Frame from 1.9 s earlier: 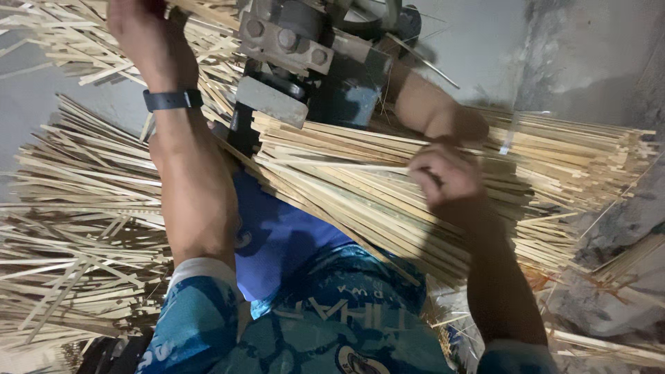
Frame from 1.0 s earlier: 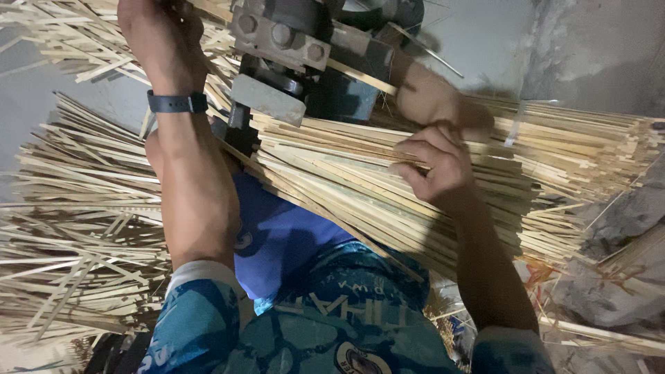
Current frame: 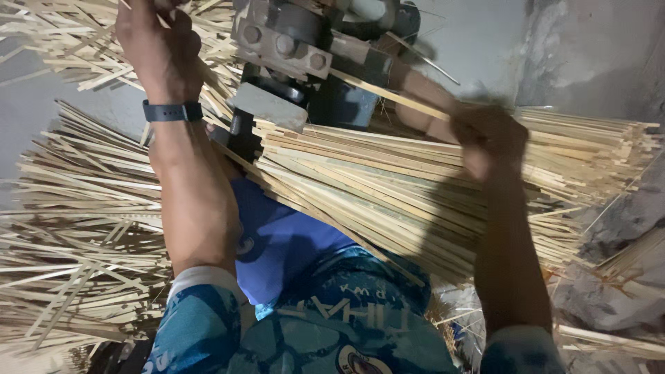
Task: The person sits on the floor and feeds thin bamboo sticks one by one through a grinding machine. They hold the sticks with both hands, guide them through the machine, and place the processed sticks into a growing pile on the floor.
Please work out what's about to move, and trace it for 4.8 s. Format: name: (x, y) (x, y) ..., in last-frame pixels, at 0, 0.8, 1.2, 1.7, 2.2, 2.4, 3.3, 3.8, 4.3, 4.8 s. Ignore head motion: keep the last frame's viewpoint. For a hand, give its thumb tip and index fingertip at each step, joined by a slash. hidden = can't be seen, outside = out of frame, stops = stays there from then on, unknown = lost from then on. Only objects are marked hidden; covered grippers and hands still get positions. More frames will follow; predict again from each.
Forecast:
bunch of bamboo sticks: (179, 47) (170, 44) (182, 49) (179, 44) (177, 44) (177, 43) (180, 41) (131, 49) (91, 73) (95, 66)
thin bamboo stick: (400, 99) (186, 21) hidden hidden hidden hidden hidden hidden hidden hidden
thin bamboo stick: hidden (397, 96) (349, 82) (193, 15) hidden hidden hidden hidden hidden hidden
thin bamboo stick: hidden hidden hidden hidden hidden (374, 164) (343, 80) (170, 42) (114, 73) (117, 66)
bamboo splinter: hidden hidden hidden hidden hidden hidden hidden (387, 34) (405, 52) (388, 38)
left hand: outside/(155, 1) outside/(143, 1) outside outside outside/(148, 8) outside/(149, 2) outside (99, 7)/(128, 15) (61, 55)/(92, 64) (71, 46)/(100, 52)
right hand: (458, 120)/(454, 122) (439, 114)/(436, 111) (380, 165)/(387, 150) (400, 159)/(404, 156) (394, 165)/(398, 155) (398, 167)/(402, 162) (446, 78)/(440, 67) (414, 74)/(420, 48) (376, 69)/(398, 32) (390, 38)/(388, 29)

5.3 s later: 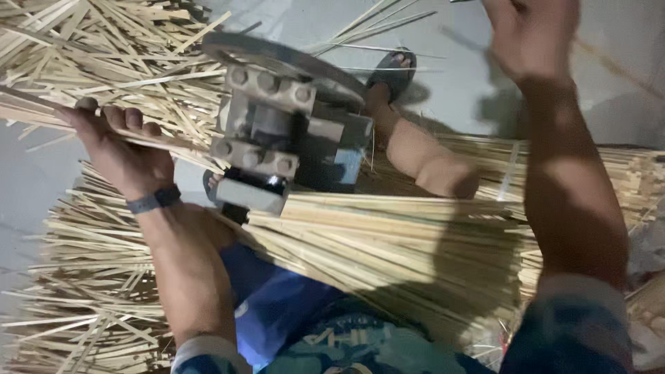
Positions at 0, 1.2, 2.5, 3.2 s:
bunch of bamboo sticks: (114, 133) (184, 113) (166, 111) (184, 114)
thin bamboo stick: hidden hidden (402, 169) (343, 131)
left hand: (61, 112)/(95, 105) (151, 72)/(171, 73) (105, 69)/(137, 81) (162, 66)/(172, 74)

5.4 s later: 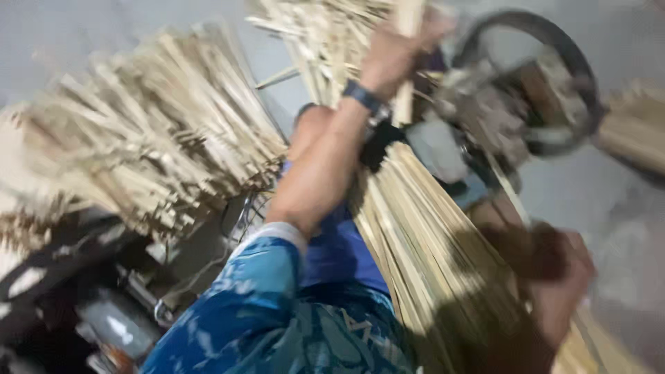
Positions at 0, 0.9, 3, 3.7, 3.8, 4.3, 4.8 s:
bunch of bamboo sticks: (408, 42) (386, 51) (388, 39) (376, 39) (380, 40) (341, 30) (379, 55)
thin bamboo stick: hidden hidden hidden (466, 184) (405, 64) hidden hidden
thin bamboo stick: hidden hidden hidden hidden (431, 231) (481, 206) (415, 72)
left hand: (446, 25)/(438, 17) (410, 15)/(412, 15) outside (405, 14)/(366, 7) (412, 17)/(406, 24) outside (409, 16)/(409, 23)
right hand: (537, 231)/(535, 233) (526, 296)/(532, 285) (504, 253)/(506, 251) (459, 238)/(484, 224) (450, 253)/(456, 246) (512, 256)/(519, 253) (449, 247)/(455, 242)

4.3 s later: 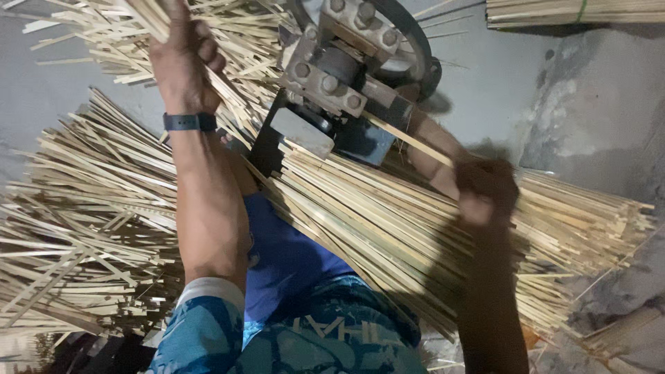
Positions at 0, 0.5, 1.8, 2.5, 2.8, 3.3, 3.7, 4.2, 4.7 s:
bunch of bamboo sticks: (192, 54) (237, 58) (233, 63) (221, 65) (232, 67) (219, 61) (247, 52) (265, 25) (247, 52)
thin bamboo stick: (410, 140) (280, 56) hidden hidden hidden hidden hidden hidden hidden
thin bamboo stick: hidden hidden hidden (392, 129) (368, 115) (244, 57) hidden hidden hidden
thin bamboo stick: hidden hidden hidden hidden hidden (442, 152) (407, 121) (281, 6) hidden
thin bamboo stick: hidden hidden hidden hidden hidden hidden hidden (441, 154) (424, 135)
left hand: (173, 2)/(184, 18) (238, 10)/(246, 15) (241, 18)/(242, 23) (209, 9)/(209, 15) (236, 18)/(230, 10) (193, 2)/(201, 1) (256, 15)/(254, 17) outside (263, 15)/(260, 20)
right hand: (457, 168)/(461, 163) (404, 190)/(407, 183) (404, 186)/(414, 172) (439, 149)/(429, 147) (402, 193)/(407, 178) (472, 182)/(475, 180) (426, 167)/(438, 172) (488, 174)/(488, 170) (469, 170)/(471, 164)

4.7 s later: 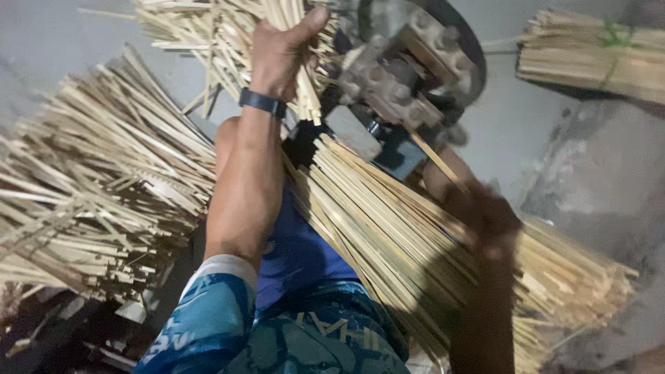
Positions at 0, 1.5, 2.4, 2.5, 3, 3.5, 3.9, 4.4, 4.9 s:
bunch of bamboo sticks: (296, 47) (268, 42) (274, 44) (264, 42) (265, 48) (257, 39) (271, 46) (262, 42) (273, 48)
thin bamboo stick: hidden hidden (408, 200) (411, 204) (403, 145) (271, 43) hidden hidden hidden
thin bamboo stick: hidden hidden hidden hidden (400, 194) (424, 168) (399, 138) (282, 38) hidden
thin bamboo stick: hidden hidden hidden hidden hidden hidden hidden (404, 207) (409, 143)
left hand: (321, 17)/(316, 20) (287, 10)/(293, 7) (284, 4)/(284, 2) outside (288, 16)/(290, 17) outside (293, 12)/(294, 10) outside/(270, 10) (299, 24)/(292, 11)
right hand: (475, 206)/(478, 201) (452, 229)/(453, 229) (439, 215)/(438, 217) (452, 213)/(450, 217) (414, 199)/(421, 192) (460, 198)/(457, 201) (404, 205)/(409, 199) (428, 221)/(429, 219) (423, 185)/(428, 180)

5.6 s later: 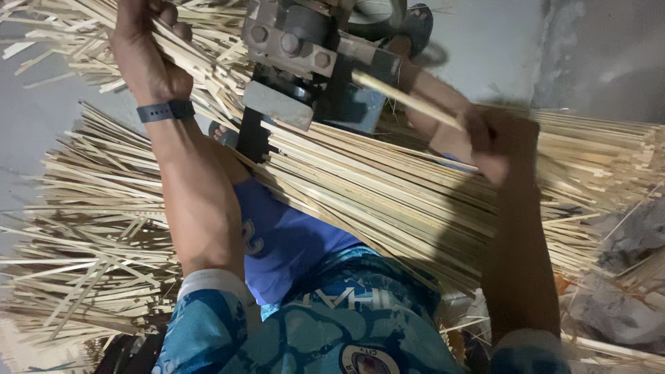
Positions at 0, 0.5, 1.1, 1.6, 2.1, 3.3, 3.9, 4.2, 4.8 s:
bunch of bamboo sticks: (171, 44) (197, 43) (168, 45) (171, 49) (173, 53) (171, 44) (188, 42) (183, 42) (176, 37)
thin bamboo stick: (426, 109) (358, 81) hidden hidden hidden hidden hidden hidden hidden
thin bamboo stick: hidden hidden hidden hidden hidden (402, 98) (218, 19) (175, 2) hidden
thin bamboo stick: hidden hidden hidden hidden hidden hidden (383, 149) (393, 147) (405, 95)
right hand: (467, 109)/(472, 127) (383, 140)/(384, 136) (449, 108)/(445, 116) (396, 156)/(401, 149) (461, 116)/(463, 118) (461, 114)/(458, 112) (386, 155)/(390, 146) (406, 148)/(404, 147) (463, 115)/(466, 110)

